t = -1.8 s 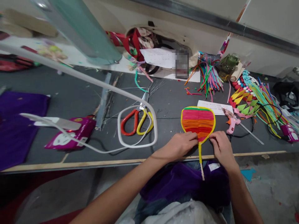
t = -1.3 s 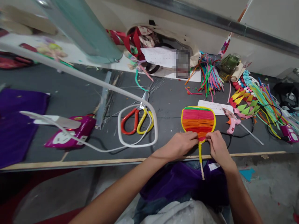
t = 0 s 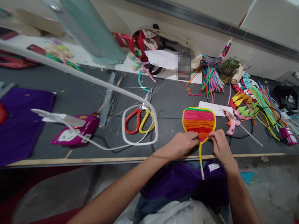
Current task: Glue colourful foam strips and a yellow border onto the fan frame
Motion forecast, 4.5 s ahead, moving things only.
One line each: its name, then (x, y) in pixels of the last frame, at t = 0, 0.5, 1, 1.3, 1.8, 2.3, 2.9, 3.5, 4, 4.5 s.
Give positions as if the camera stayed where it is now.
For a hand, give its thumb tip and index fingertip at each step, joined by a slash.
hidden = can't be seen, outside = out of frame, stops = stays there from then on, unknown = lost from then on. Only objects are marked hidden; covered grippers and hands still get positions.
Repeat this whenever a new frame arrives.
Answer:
right hand: (214, 138)/(207, 138) (214, 137)/(209, 137) (213, 139)/(208, 139) (212, 140)/(206, 139) (212, 141)/(205, 139) (212, 141)/(205, 139) (212, 141)/(205, 140) (211, 141)/(204, 140) (209, 147)/(207, 145) (199, 150)/(200, 150)

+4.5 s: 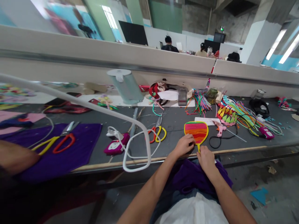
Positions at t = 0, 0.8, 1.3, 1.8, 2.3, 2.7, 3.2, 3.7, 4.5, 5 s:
striped fan with yellow border: (197, 132) (196, 134) (196, 134) (196, 134) (196, 134) (196, 134) (196, 134) (197, 135) (186, 140) (191, 141)
left hand: (193, 144)/(195, 145) (195, 148)/(197, 149) (195, 148)/(196, 150) (195, 148)/(196, 149) (195, 148)/(197, 149) (195, 148)/(197, 149) (194, 148)/(197, 150) (187, 138)/(189, 135) (180, 153)/(177, 146) (185, 145)/(186, 148)
right hand: (199, 153)/(199, 152) (211, 137)/(210, 137) (208, 133)/(210, 130) unknown

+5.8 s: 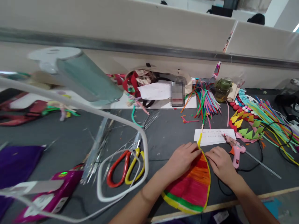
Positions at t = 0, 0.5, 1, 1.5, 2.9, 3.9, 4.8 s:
striped fan with yellow border: (192, 181) (191, 174) (189, 178) (187, 180) (191, 176) (192, 165) (193, 161)
left hand: (194, 155)/(201, 153) (189, 151)/(196, 149) (190, 152)/(192, 151) (190, 155)/(193, 145) (185, 155)/(191, 142) (184, 145)/(187, 136) (169, 146)/(183, 131)
right hand: (209, 156)/(204, 156) (210, 153)/(204, 155) (205, 155)/(202, 155) (196, 152)/(200, 157) (201, 142)/(204, 144) (204, 142)/(204, 140) (211, 138)/(211, 136)

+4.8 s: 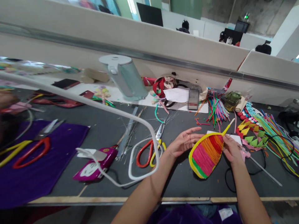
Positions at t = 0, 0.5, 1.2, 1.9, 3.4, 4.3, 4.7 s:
striped fan with yellow border: (207, 154) (211, 149) (210, 161) (204, 166) (209, 158) (209, 157) (210, 155)
pink hot glue gun: (245, 154) (245, 154) (245, 154) (245, 154) (240, 153) (254, 140) (246, 138)
left hand: (192, 137)/(200, 129) (195, 134)/(198, 129) (198, 135)/(197, 132) (202, 145)/(209, 143) (208, 136)/(210, 136) (209, 139)/(214, 139) (209, 142)/(214, 140)

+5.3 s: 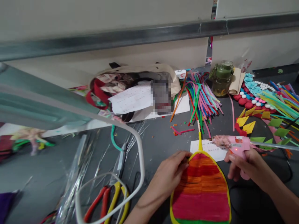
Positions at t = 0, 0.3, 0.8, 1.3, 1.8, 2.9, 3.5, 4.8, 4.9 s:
striped fan with yellow border: (200, 189) (194, 192) (186, 190) (185, 185) (184, 184) (184, 184) (185, 184) stops
pink hot glue gun: (237, 146) (241, 147) (233, 151) (229, 152) stops
left hand: (184, 164)/(192, 159) (184, 157)/(194, 157) (201, 163)/(203, 165) (199, 167)/(205, 164) stops
right hand: (228, 154)/(228, 166) (230, 154)/(228, 161) (227, 164)/(232, 170) (226, 165)/(229, 171) (223, 163)/(232, 173) (223, 162)/(229, 171) (224, 160)/(232, 170) (226, 164)/(231, 169) (226, 165)/(232, 169)

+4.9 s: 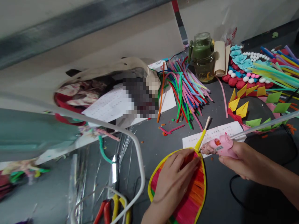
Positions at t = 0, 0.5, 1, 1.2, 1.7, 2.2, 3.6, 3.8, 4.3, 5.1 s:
pink hot glue gun: (222, 146) (222, 146) (222, 146) (223, 147) (224, 149) (224, 150) hidden (230, 143) (229, 141) (237, 133)
left hand: (191, 165)/(201, 159) (188, 167)/(200, 161) (188, 170)/(201, 162) (187, 170)/(201, 161) (188, 169)/(200, 162) (187, 168)/(199, 162) (187, 169)/(200, 162) (186, 169)/(200, 162) (187, 170)/(201, 160) (189, 167)/(202, 160)
right hand: (220, 159)/(227, 163) (220, 159)/(221, 163) (221, 159)/(221, 162) (222, 159)/(222, 163) (222, 161)/(215, 164) (223, 162)/(215, 164) unknown

